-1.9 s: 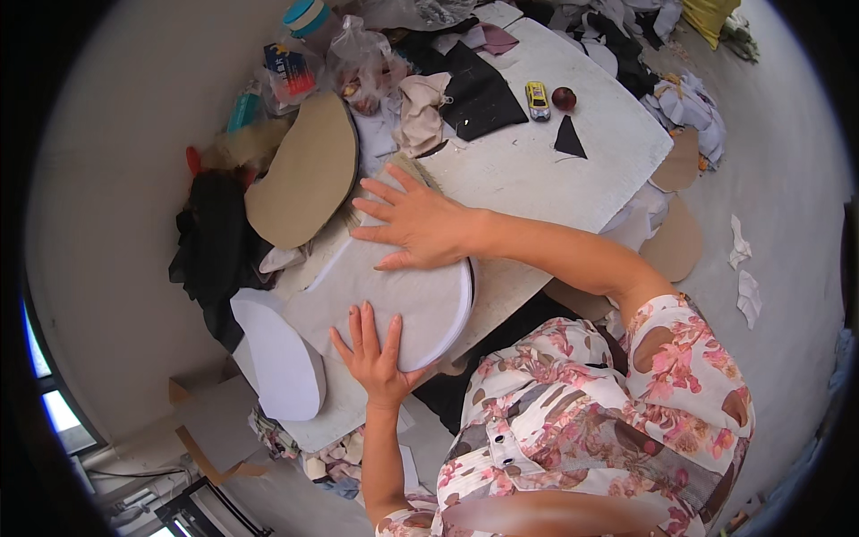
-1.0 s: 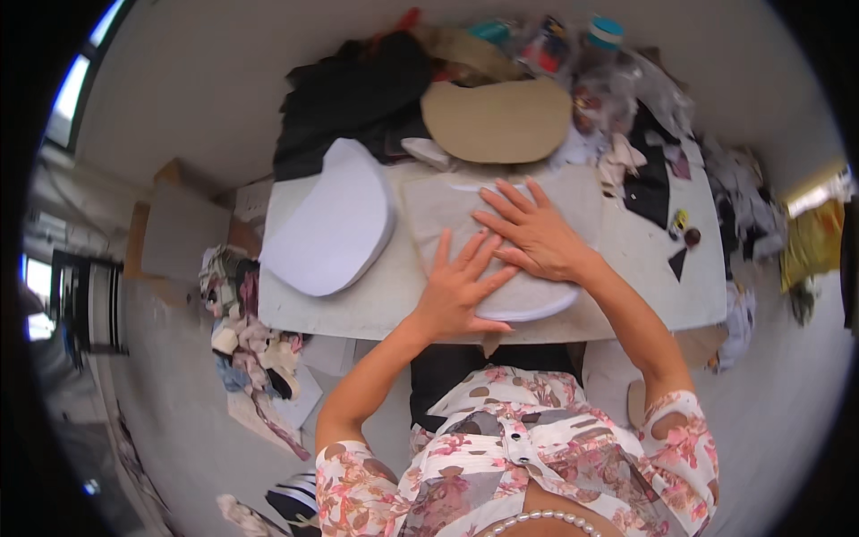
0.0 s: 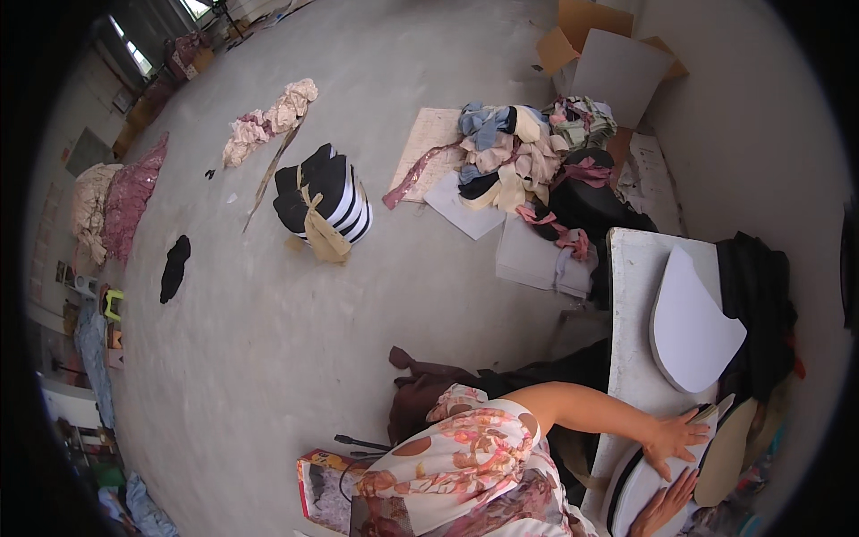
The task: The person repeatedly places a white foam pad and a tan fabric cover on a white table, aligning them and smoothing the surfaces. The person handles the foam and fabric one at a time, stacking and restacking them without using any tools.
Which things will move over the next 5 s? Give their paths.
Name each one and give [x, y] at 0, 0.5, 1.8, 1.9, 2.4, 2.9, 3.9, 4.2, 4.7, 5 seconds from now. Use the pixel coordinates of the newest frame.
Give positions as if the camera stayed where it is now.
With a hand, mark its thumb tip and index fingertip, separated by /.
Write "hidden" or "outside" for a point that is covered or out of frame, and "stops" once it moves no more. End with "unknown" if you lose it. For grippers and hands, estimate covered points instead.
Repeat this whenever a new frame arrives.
left hand: [662, 483]/[691, 466] [663, 478]/[691, 459] [658, 430]/[691, 421] [658, 429]/[690, 420] [659, 425]/[691, 418] [662, 441]/[691, 423] [652, 448]/[684, 440] [652, 461]/[683, 447] [715, 412]/[722, 404] [742, 406]/[735, 402]

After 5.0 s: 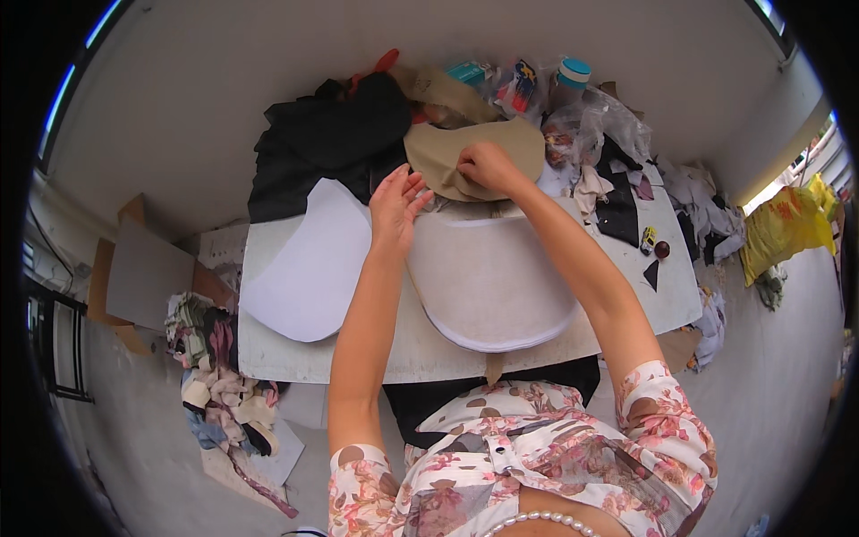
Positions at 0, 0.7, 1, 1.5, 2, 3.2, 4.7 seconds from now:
tan fabric piece: [475, 160] [483, 176] [467, 181] [526, 261] [505, 280] [497, 283] [513, 290]
thin white foam sheet: [309, 268] [309, 268] [309, 268] [309, 268] [309, 268] [309, 268] [346, 268]
left hand: [404, 166]/[406, 167] [466, 134]/[459, 123] [356, 135]/[350, 127] [341, 219]/[351, 205] [402, 234]/[406, 236] [454, 274]/[442, 236] [290, 290]/[339, 255]
right hand: [461, 167]/[460, 165] [481, 170]/[460, 145] [557, 170]/[554, 160] [648, 177]/[625, 170] [585, 203]/[578, 206] [535, 245]/[534, 208] [414, 318]/[411, 310]

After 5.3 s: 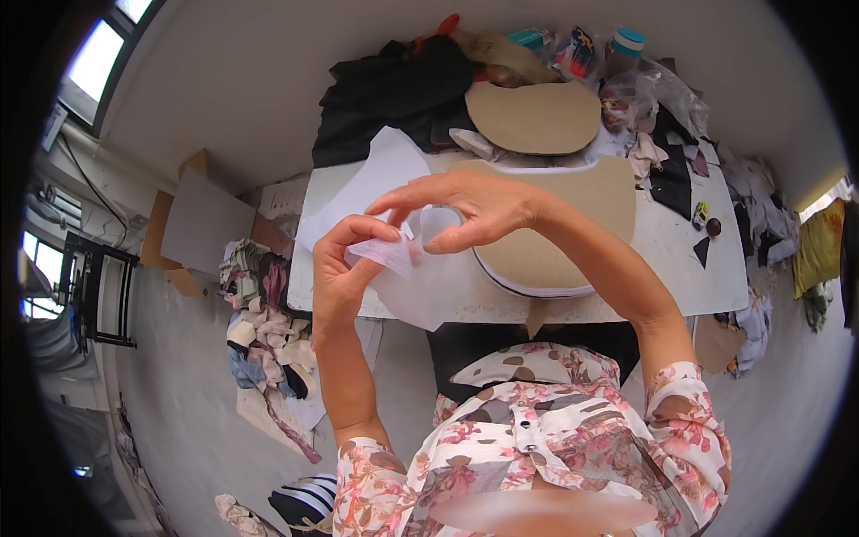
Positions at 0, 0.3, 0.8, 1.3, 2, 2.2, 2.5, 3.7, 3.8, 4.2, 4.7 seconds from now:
thin white foam sheet: [416, 268] [433, 251] [449, 241] [468, 250] [548, 247] [545, 236] [548, 234] [540, 232] stops
left hand: [382, 255]/[388, 239] [331, 242]/[347, 229] [396, 210]/[402, 197] [363, 220]/[368, 208] [455, 194]/[455, 202] [459, 182]/[451, 192] [459, 183]/[448, 193] [454, 120]/[460, 120] [455, 115]/[459, 116] [466, 106]/[466, 116] [481, 99]/[483, 104]
right hand: [432, 249]/[399, 225] [472, 213]/[463, 201] [487, 239]/[480, 214] [589, 249]/[594, 227] [628, 193]/[633, 178] [619, 185]/[626, 168] [615, 185]/[625, 162] [502, 131]/[505, 127] [507, 130]/[509, 127] [506, 130]/[508, 128] [514, 136]/[505, 124]

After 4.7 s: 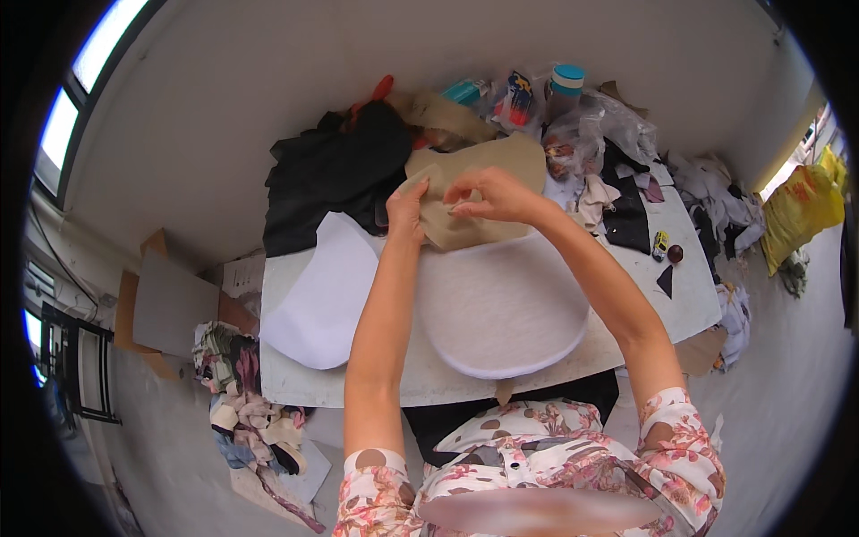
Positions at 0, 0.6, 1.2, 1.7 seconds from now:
tan fabric piece: [476, 192] [448, 188] [501, 288] [499, 299]
left hand: [424, 172]/[427, 175] [355, 168]/[356, 160] [349, 267]/[357, 250] [396, 257]/[401, 258]
right hand: [460, 210]/[449, 197] [556, 156]/[550, 148] [639, 208]/[621, 190] [588, 221]/[578, 211]

